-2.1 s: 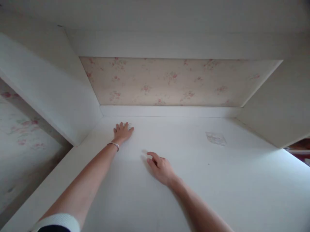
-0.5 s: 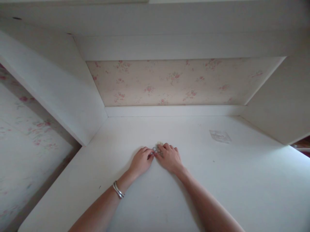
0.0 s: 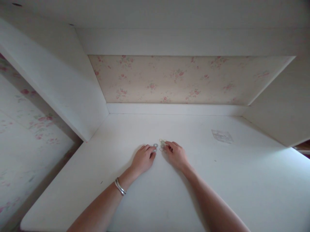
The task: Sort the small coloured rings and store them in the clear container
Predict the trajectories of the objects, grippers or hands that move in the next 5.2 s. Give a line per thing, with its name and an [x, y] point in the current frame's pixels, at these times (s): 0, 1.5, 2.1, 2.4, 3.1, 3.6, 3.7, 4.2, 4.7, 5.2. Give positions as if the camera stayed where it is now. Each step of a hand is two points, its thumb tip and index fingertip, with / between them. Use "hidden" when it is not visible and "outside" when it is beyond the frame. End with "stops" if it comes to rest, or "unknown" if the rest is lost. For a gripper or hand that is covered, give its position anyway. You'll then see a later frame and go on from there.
left hand: [155, 152]/[157, 149] [155, 153]/[157, 148] [155, 152]/[158, 146] [155, 153]/[157, 147] [155, 152]/[159, 150] [157, 152]/[160, 149] [156, 152]/[159, 149] [156, 152]/[159, 150] [158, 148]/[159, 148] [160, 149]/[160, 150]
right hand: [167, 146]/[164, 143] [166, 150]/[165, 152] [162, 160]/[161, 164] [161, 169]/[159, 171] [164, 163]/[161, 166] [168, 159]/[165, 161] [166, 162]/[163, 165] [161, 169]/[157, 171] [164, 163]/[162, 166] [165, 163]/[162, 166]

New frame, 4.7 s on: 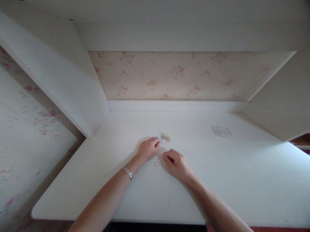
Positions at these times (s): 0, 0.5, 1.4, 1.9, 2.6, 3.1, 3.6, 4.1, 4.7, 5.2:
small pink ring: [156, 164] [156, 164] hidden hidden hidden hidden hidden [154, 153] stops
left hand: [159, 143]/[160, 143] [161, 143]/[161, 144] [156, 163]/[157, 166] [156, 164]/[158, 167] [154, 153]/[156, 155] [155, 154]/[157, 156] [154, 153]/[156, 154] [152, 150]/[153, 152] [153, 154]/[154, 155] [152, 150]/[153, 151]
right hand: [165, 156]/[163, 159] [166, 156]/[163, 159] [165, 155]/[163, 158] [165, 156]/[162, 159] [169, 143]/[166, 143] [168, 139]/[166, 139] [168, 139]/[166, 139] [167, 142]/[164, 141] [166, 144]/[165, 144] [166, 146]/[165, 149]

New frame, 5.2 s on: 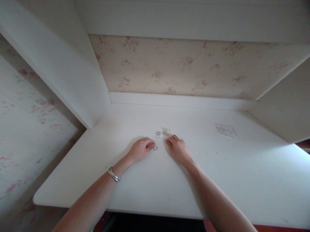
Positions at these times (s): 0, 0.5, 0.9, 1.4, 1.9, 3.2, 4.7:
small pink ring: [155, 148] [155, 148] [155, 148] [155, 148] [155, 148] [162, 150] [162, 149]
small grey-blue ring: [158, 133] [158, 133] [158, 133] [159, 133] hidden [159, 126] [159, 126]
left hand: [154, 145]/[155, 146] [153, 144]/[154, 145] [153, 142]/[154, 143] [158, 134]/[159, 134] [157, 135]/[159, 136] [162, 148]/[162, 150] [154, 151]/[156, 145]
right hand: [168, 142]/[166, 144] [164, 149]/[161, 151] [169, 142]/[166, 144] [174, 139]/[171, 141] [166, 144]/[164, 146] [171, 141]/[167, 140] [158, 138]/[156, 138]

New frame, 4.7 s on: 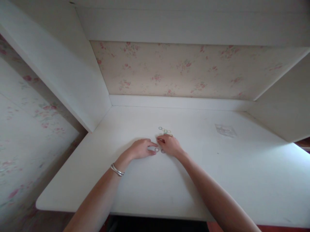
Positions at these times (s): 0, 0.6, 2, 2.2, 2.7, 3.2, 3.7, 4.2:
small grey-blue ring: [160, 128] [160, 128] [160, 129] [159, 129] [156, 129] [156, 149] [156, 150] hidden
left hand: [155, 153]/[158, 147] [156, 152]/[158, 149] [159, 129]/[160, 127] [161, 128]/[161, 129] [157, 128]/[157, 129] [157, 146]/[158, 149] [156, 147]/[158, 150] [158, 152]/[158, 148]
right hand: [159, 140]/[157, 140] [163, 148]/[161, 150] [170, 143]/[168, 143] [170, 143]/[167, 144] [170, 143]/[167, 144] [169, 143]/[167, 144] [168, 144]/[166, 144] [166, 136]/[164, 136]

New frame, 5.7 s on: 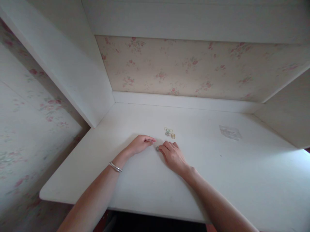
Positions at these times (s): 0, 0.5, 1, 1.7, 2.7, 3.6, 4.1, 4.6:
right hand: [161, 150]/[159, 151] [161, 150]/[159, 150] [183, 138]/[180, 137] [180, 139]/[176, 134] [177, 137]/[174, 137] [174, 152]/[173, 156] [170, 154]/[167, 156] [177, 146]/[174, 148]

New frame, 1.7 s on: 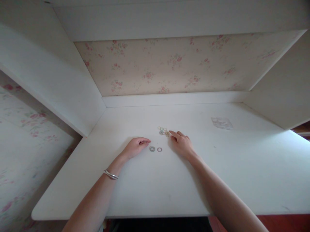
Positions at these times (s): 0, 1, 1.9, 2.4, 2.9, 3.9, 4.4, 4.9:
small yellow ring: [168, 134] [166, 135] hidden hidden hidden [165, 148] stops
right hand: [173, 136]/[169, 132] [170, 135]/[167, 135] [167, 150]/[168, 154] [164, 153]/[162, 155] [170, 144]/[168, 147] [169, 147]/[166, 149] [167, 138]/[165, 140] [165, 137]/[162, 137]

